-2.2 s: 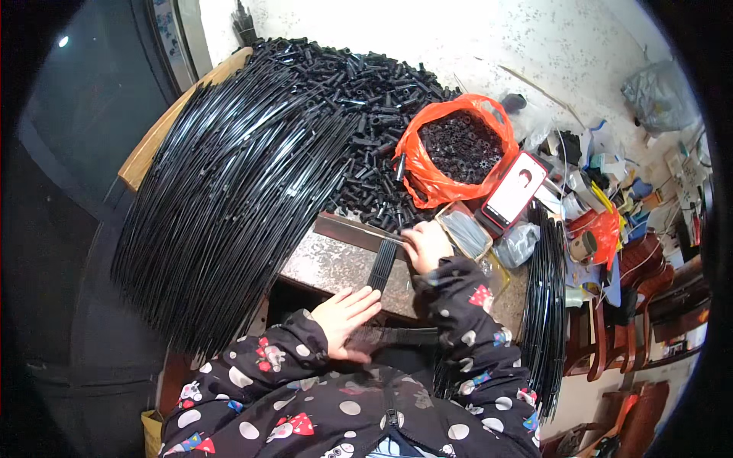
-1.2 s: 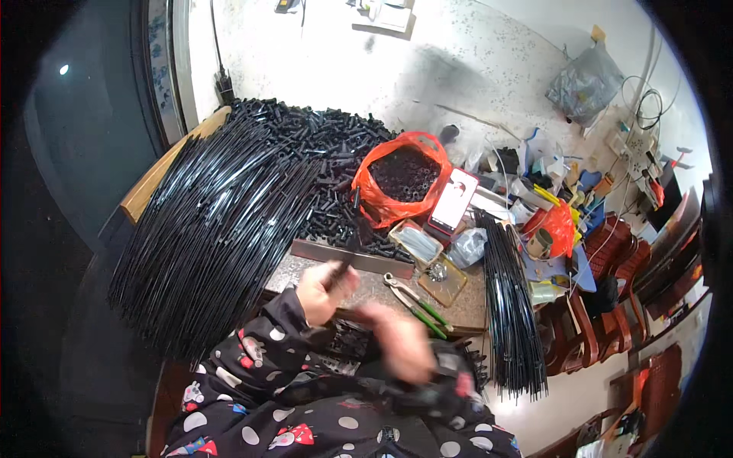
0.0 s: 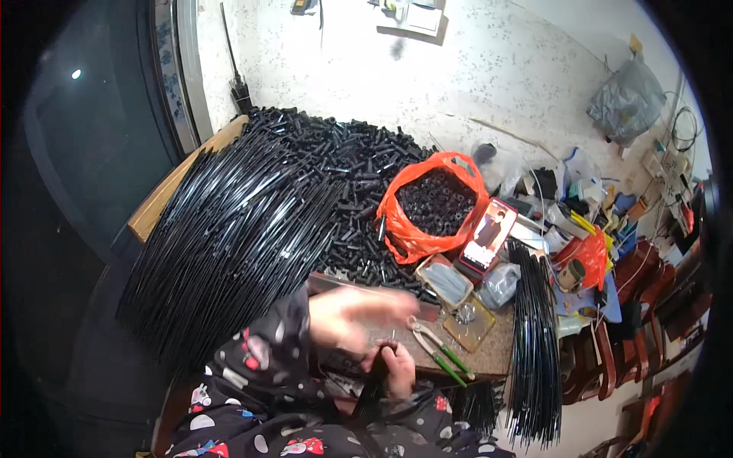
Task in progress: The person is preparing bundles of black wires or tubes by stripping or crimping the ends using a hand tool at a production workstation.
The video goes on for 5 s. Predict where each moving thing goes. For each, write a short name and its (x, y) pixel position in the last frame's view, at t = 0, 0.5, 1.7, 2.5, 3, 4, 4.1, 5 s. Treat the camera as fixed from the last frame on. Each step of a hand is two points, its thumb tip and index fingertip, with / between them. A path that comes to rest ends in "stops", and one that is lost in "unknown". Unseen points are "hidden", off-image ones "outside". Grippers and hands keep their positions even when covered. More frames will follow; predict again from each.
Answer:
bundle of black umbrella ribs: (372, 389) (377, 382) (359, 415) (353, 415) (354, 415) (352, 417) (353, 417) (354, 423)
black plastic runner tube: hidden hidden (340, 308) (333, 341) (334, 340) (335, 353) (336, 353) (332, 348)
left hand: (373, 346)/(410, 308) (356, 216)/(358, 209) (361, 307)/(364, 310) (355, 355)/(365, 349) (353, 359)/(360, 348) (362, 362)/(365, 350) (362, 360)/(366, 347) (353, 364)/(357, 357)
right hand: (386, 349)/(379, 343) (393, 342)/(387, 339) (384, 358)/(384, 353) (372, 364)/(380, 356) (374, 361)/(383, 354) (369, 361)/(372, 356) (369, 361)/(372, 357) (367, 366)/(351, 362)

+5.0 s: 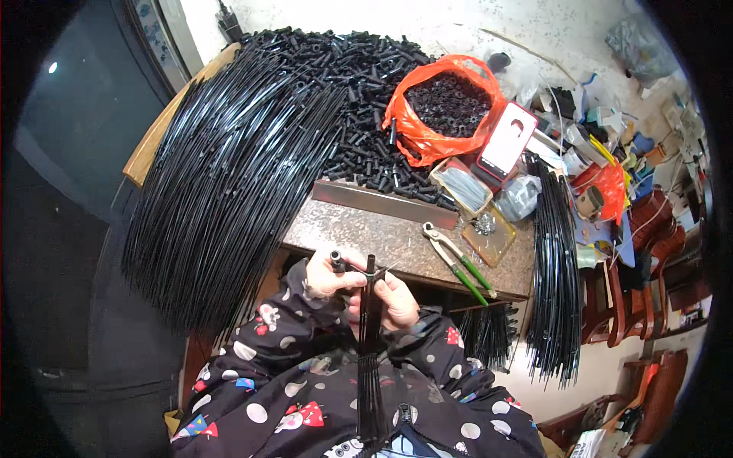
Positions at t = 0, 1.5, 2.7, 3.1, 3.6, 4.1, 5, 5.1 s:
bundle of black umbrella ribs: (368, 349) (367, 352) (366, 352) (362, 352) (376, 330) (362, 304) (364, 289) (364, 290)
black plastic runner tube: (339, 262) (369, 242) (386, 262) (396, 268) (397, 275) (385, 263) (372, 257) (372, 259)
left hand: (362, 279)/(367, 271) (369, 252)/(381, 233) (377, 305)/(378, 265) (379, 300)/(388, 278) (369, 304)/(387, 273) (375, 291)/(380, 269) (382, 287)/(385, 278) (383, 288)/(387, 279)
right hand: (379, 281)/(361, 277) (373, 286)/(369, 287) (385, 291)/(382, 285) (393, 300)/(383, 284) (385, 301)/(380, 294) (375, 300)/(379, 288) (373, 286)/(392, 268) (374, 288)/(391, 267)

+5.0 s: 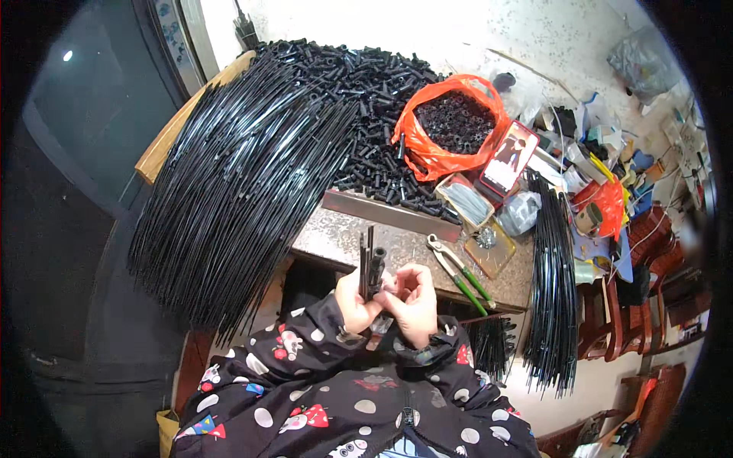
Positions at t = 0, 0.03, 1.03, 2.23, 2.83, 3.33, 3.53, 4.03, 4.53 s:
bundle of black umbrella ribs: (369, 295) (369, 296) (347, 230) (340, 234) (332, 228) (349, 242) (339, 242) (329, 243) (308, 247)
green-handled pincers: (458, 271) (458, 271) (438, 278) (412, 286) (406, 303) (399, 312) (412, 304) (411, 291) (428, 275)
black plastic runner tube: (378, 266) (377, 267) (356, 213) (355, 219) (346, 211) (366, 221) (350, 216) (339, 216) (312, 219)
left hand: (386, 295)/(390, 286) (387, 295)/(391, 286) (390, 297)/(372, 198) (389, 296)/(376, 233) (384, 302)/(377, 244) (404, 278)/(394, 250) (401, 270)/(389, 241) (365, 265)/(358, 225) (331, 272)/(339, 253)
right hand: (378, 293)/(397, 276) (379, 295)/(396, 275) (439, 334)/(447, 319) (426, 323)/(441, 288) (410, 338)/(410, 313) (389, 361)/(381, 350) (398, 333)/(396, 316) (416, 334)/(419, 311) (442, 323)/(449, 308)

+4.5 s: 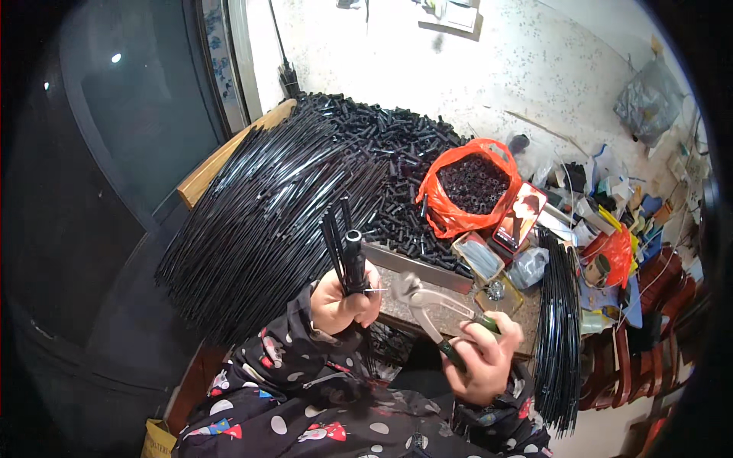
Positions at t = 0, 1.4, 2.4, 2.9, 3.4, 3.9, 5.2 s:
bundle of black umbrella ribs: (349, 281) (370, 285) (388, 283) (395, 294) (381, 288) (389, 288) (418, 315)
green-handled pincers: (444, 317) (421, 333) (416, 339) (414, 348) (492, 282) (487, 295) (504, 328)
black plastic runner tube: (355, 258) (382, 273) (408, 272) (406, 287) (387, 284) (396, 284) (432, 305)
left hand: (367, 301)/(373, 289) (413, 319)/(398, 274) (423, 333)/(408, 289) (432, 314)/(414, 293) (420, 315)/(413, 279) (424, 314)/(418, 284) (447, 345)/(454, 291)
right hand: (453, 358)/(460, 344) (425, 363)/(436, 332) (417, 375)/(403, 353) (397, 385)/(392, 373) (496, 306)/(501, 293) (496, 310)/(497, 296) (434, 329)/(451, 316)

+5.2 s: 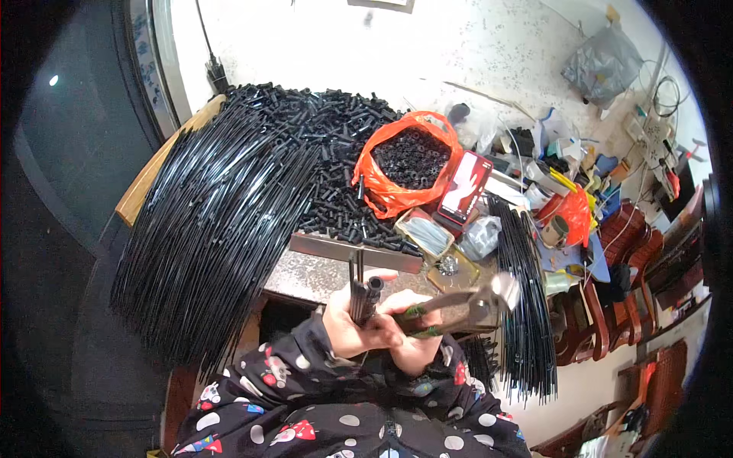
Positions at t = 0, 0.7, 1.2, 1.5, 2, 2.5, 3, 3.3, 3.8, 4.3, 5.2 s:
bundle of black umbrella ribs: (360, 307) (319, 283) (328, 286) (305, 279) (292, 284) (220, 290) (450, 333) (377, 346) (388, 327) (419, 296) (367, 322)
green-handled pincers: (452, 311) (361, 338) (373, 335) (366, 335) (405, 295) (417, 295) stops
black plastic runner tube: (372, 294) (331, 266) (346, 278) (314, 268) (300, 279) (118, 214) hidden hidden hidden hidden hidden
left hand: (396, 334)/(394, 277) (364, 315)/(352, 283) (365, 307)/(347, 291) (364, 303)/(343, 283) (338, 297)/(331, 271) (151, 242)/(171, 252) (342, 330)/(363, 342) (362, 341)/(356, 344) (398, 318)/(382, 314) (395, 180)/(393, 173) (376, 273)/(390, 263)
right hand: (379, 319)/(395, 303) (382, 368)/(364, 341) (390, 360)/(386, 344) (378, 356)/(371, 323) (412, 318)/(426, 309) (424, 317)/(439, 297) (568, 324)/(546, 295) (427, 316)/(421, 309) (413, 311)/(410, 303) (448, 267)/(445, 264) (396, 299)/(400, 290)

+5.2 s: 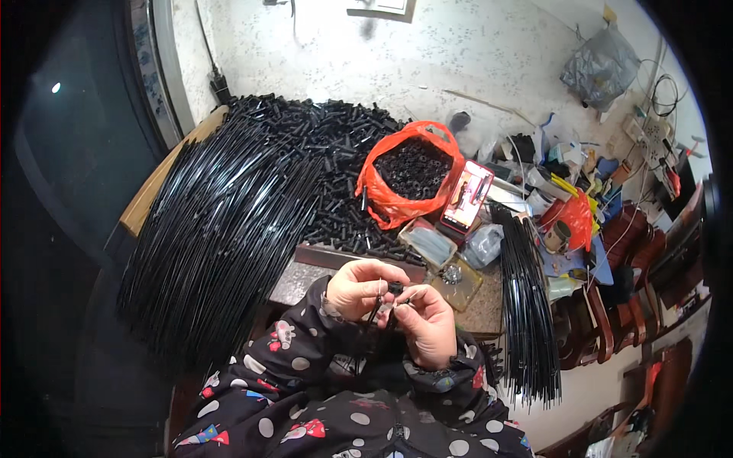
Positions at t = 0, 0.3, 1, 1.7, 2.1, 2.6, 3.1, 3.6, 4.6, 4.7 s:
bundle of black umbrella ribs: (372, 332) (362, 347) (386, 337) (389, 344) (378, 356) (372, 339) (358, 349) (351, 338) (335, 313) (324, 312)
green-handled pincers: (419, 301) (419, 301) (419, 301) (419, 301) (419, 301) (419, 301) (416, 313) (390, 325) (374, 343) (383, 325)
black plastic notched cap: (395, 289) (387, 313) (404, 302) (396, 309) (384, 328) (371, 308) (359, 320) (350, 311) (330, 291) (319, 290)
left hand: (381, 284)/(394, 274) (371, 308)/(382, 303) (382, 313)/(376, 302) (397, 327)/(389, 304) (387, 339)/(403, 325) (376, 313)/(384, 315) (384, 331)/(385, 329) (322, 270)/(352, 258) (372, 318)/(361, 286) (367, 320)/(353, 285)
right hand: (401, 310)/(404, 300) (399, 319)/(399, 308) (407, 313)/(398, 296) (398, 318)/(401, 303) (381, 339)/(398, 300) (383, 335)/(396, 319) (424, 348)/(427, 322) (416, 371)/(419, 356) (377, 379)/(375, 355) (402, 350)/(405, 321)

